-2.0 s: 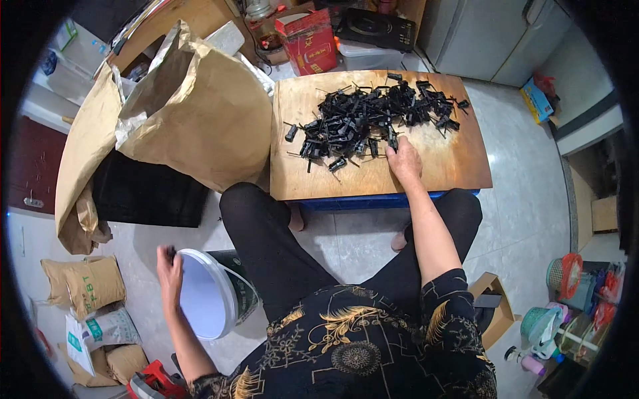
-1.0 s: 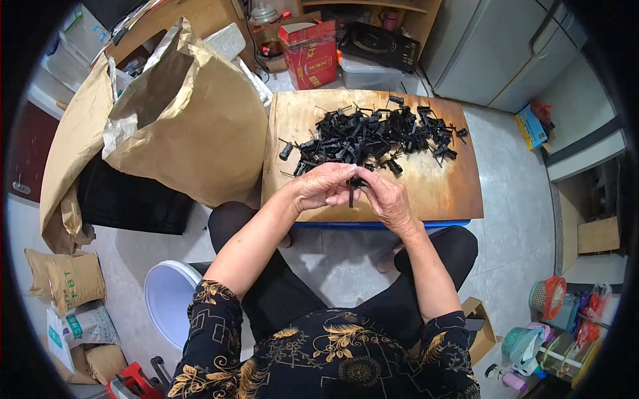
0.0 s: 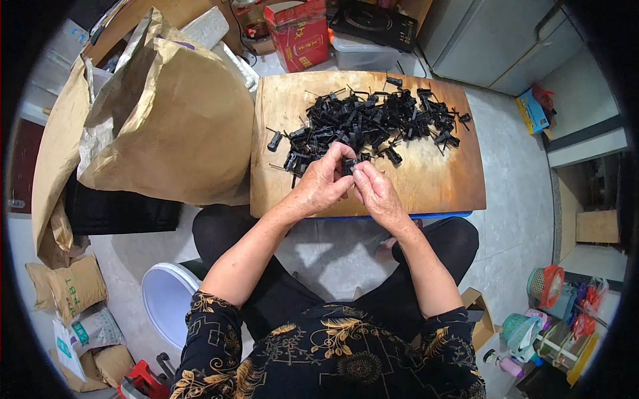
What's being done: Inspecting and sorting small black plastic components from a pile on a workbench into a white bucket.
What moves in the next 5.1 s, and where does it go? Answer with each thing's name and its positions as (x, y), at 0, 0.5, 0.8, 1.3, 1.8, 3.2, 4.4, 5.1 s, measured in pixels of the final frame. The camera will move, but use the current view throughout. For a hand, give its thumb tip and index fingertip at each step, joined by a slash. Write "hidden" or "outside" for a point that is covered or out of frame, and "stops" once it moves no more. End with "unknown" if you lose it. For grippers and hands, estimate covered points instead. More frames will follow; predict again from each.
small black plastic component: (347, 167) (347, 165) (339, 151) (356, 177) (359, 167) (348, 146) (343, 199) (349, 204)
small black plastic component: (393, 157) (393, 157) (393, 157) (393, 157) (393, 157) (396, 150) (372, 183) (361, 167)
left hand: (355, 178)/(351, 160) (348, 174)/(347, 155) (342, 152)/(341, 135) (357, 173)/(370, 161) (358, 175)/(366, 158) (347, 153)/(349, 134) (367, 177)/(381, 172) (370, 177)/(366, 160)
right hand: (356, 172)/(352, 178) (352, 168)/(349, 171) (360, 164)/(353, 162) (367, 172)/(361, 164) (366, 165)/(362, 161) (384, 148)/(385, 141) (381, 184)/(369, 167) (374, 172)/(368, 177)

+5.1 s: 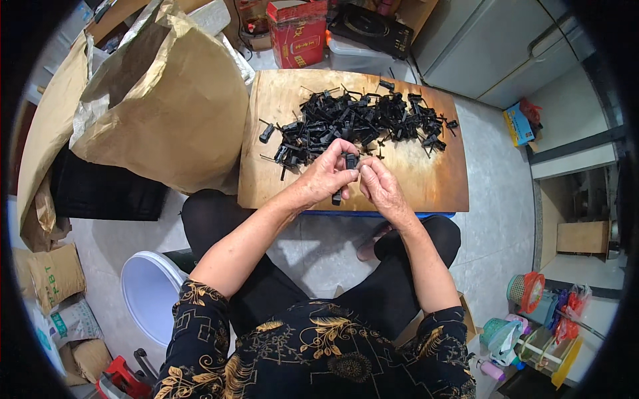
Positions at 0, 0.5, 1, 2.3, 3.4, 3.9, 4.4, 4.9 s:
small black plastic component: (337, 198) (332, 202) (335, 188) (336, 199) (340, 193) (340, 194) (321, 192) (122, 274)
small black plastic component: (351, 162) (345, 165) (344, 148) (358, 165) (353, 150) (353, 150) (340, 155) (110, 248)
small black plastic component: (437, 145) (437, 145) (437, 145) (437, 145) (437, 145) (437, 145) (437, 145) (428, 134)
left hand: (359, 171)/(356, 156) (352, 176)/(348, 158) (353, 158)/(347, 143) (354, 175)/(361, 158) (350, 158)/(355, 142) (348, 160)/(354, 143) (331, 161)/(338, 149) (116, 241)/(112, 229)
right hand: (364, 168)/(357, 172) (352, 171)/(350, 176) (359, 156)/(352, 155) (362, 161)/(356, 159) (356, 158)/(347, 151) (354, 157)/(347, 154) (338, 162)/(329, 159) (424, 137)/(433, 131)

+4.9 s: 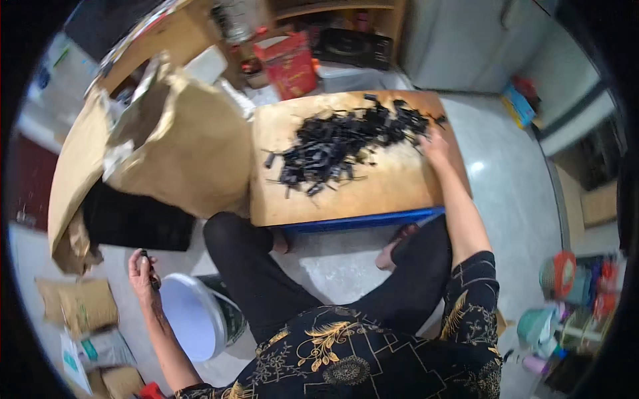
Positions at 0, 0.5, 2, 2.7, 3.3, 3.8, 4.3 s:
small black plastic component: (155, 282) (175, 307) hidden hidden hidden hidden hidden
small black plastic component: (145, 257) (167, 285) hidden hidden hidden hidden hidden
small black plastic component: (424, 136) (437, 127) (365, 139) (365, 160) (350, 155) (346, 153) (337, 157)
left hand: (150, 253)/(146, 244) (168, 289)/(163, 278) (346, 150)/(349, 154) (359, 160)/(359, 158) (352, 163)/(350, 153) (348, 162)/(350, 149) (337, 162)/(340, 146)
right hand: (420, 140)/(429, 132) (432, 133)/(438, 126) (362, 141)/(365, 142) (374, 147)/(368, 150) (363, 150)/(355, 149) (352, 157)/(348, 149) (340, 158)/(335, 149)

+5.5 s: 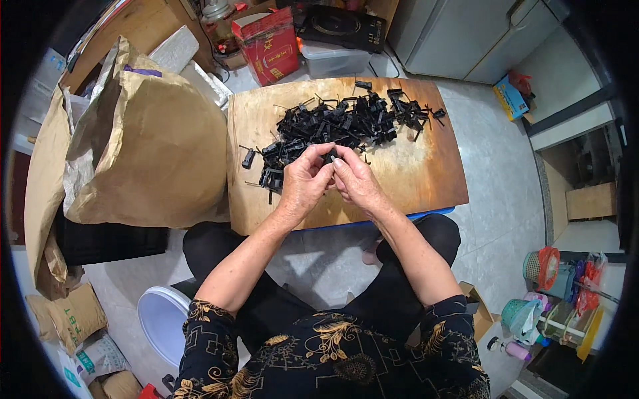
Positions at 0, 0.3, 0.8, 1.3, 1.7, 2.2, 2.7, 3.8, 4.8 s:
small black plastic component: (330, 157) (324, 158) (331, 150) (335, 156) (323, 147) (335, 163) (335, 169) (320, 162) (321, 198)
left hand: (334, 166)/(334, 148) (325, 165)/(329, 146) (336, 161)/(330, 142) (331, 163)/(333, 150) (316, 151)/(317, 135) (329, 163)/(333, 147) (340, 181)/(341, 159) (326, 166)/(322, 150) (347, 177)/(341, 159)
right hand: (336, 161)/(328, 150) (332, 160)/(322, 150) (345, 156)/(334, 153) (348, 160)/(337, 154) (343, 165)/(338, 163) (345, 159)/(344, 157) (341, 163)/(342, 169) (333, 159)/(327, 164) (354, 180)/(356, 182)

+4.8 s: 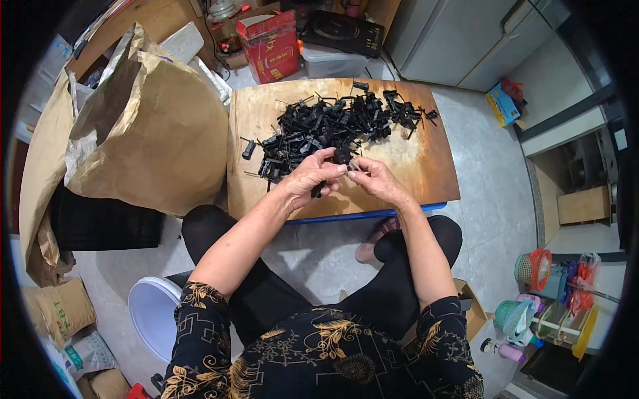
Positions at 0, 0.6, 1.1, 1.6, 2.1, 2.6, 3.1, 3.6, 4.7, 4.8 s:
small black plastic component: (318, 190) (313, 187) hidden hidden hidden hidden hidden hidden (306, 182) (307, 181)
small black plastic component: (341, 157) (327, 156) (328, 156) (326, 162) (326, 161) (326, 153) (325, 155) (325, 159) (317, 145) (321, 145)
left hand: (343, 168)/(338, 154) (337, 157)/(331, 147) (337, 164)/(333, 152) (335, 170)/(331, 158) (336, 168)/(332, 158) (334, 163)/(330, 147) (337, 165)/(331, 155) (334, 169)/(330, 158) (329, 153)/(328, 140) (330, 153)/(329, 137)
right hand: (350, 173)/(351, 175) (340, 173)/(339, 169) (340, 160)/(337, 163) (336, 164)/(331, 168) (336, 164)/(332, 170) (337, 156)/(333, 161) (338, 159)/(334, 167) (335, 164)/(333, 168) (342, 151)/(339, 150) (339, 155)/(336, 152)

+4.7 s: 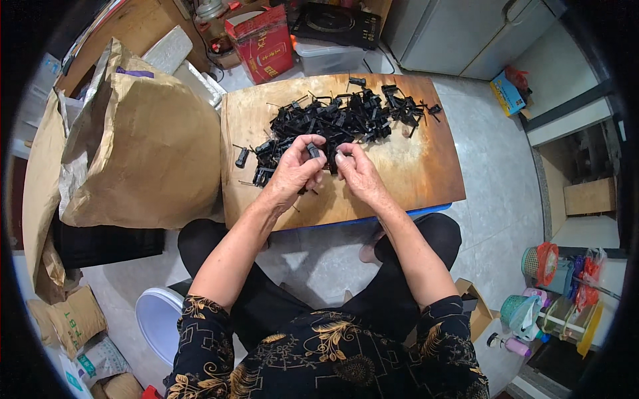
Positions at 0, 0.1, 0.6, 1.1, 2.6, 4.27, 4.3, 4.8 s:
small black plastic component: (303, 191) (304, 190) hidden hidden (298, 195) hidden hidden (262, 238)
small black plastic component: (313, 151) (316, 150) (318, 153) (322, 162) (317, 162) (316, 162) (314, 161) (274, 191)
left hand: (326, 159)/(324, 145) (326, 160)/(325, 141) (328, 164)/(327, 143) (331, 173)/(329, 157) (316, 161)/(317, 154) (317, 170)/(320, 152) (316, 170)/(318, 152) (278, 201)/(277, 176)
right hand: (339, 155)/(337, 153) (337, 159)/(334, 155) (340, 156)/(333, 158) (332, 167)/(330, 167) (330, 167)/(329, 156) (322, 163)/(314, 153) (320, 163)/(312, 153) (349, 150)/(358, 141)

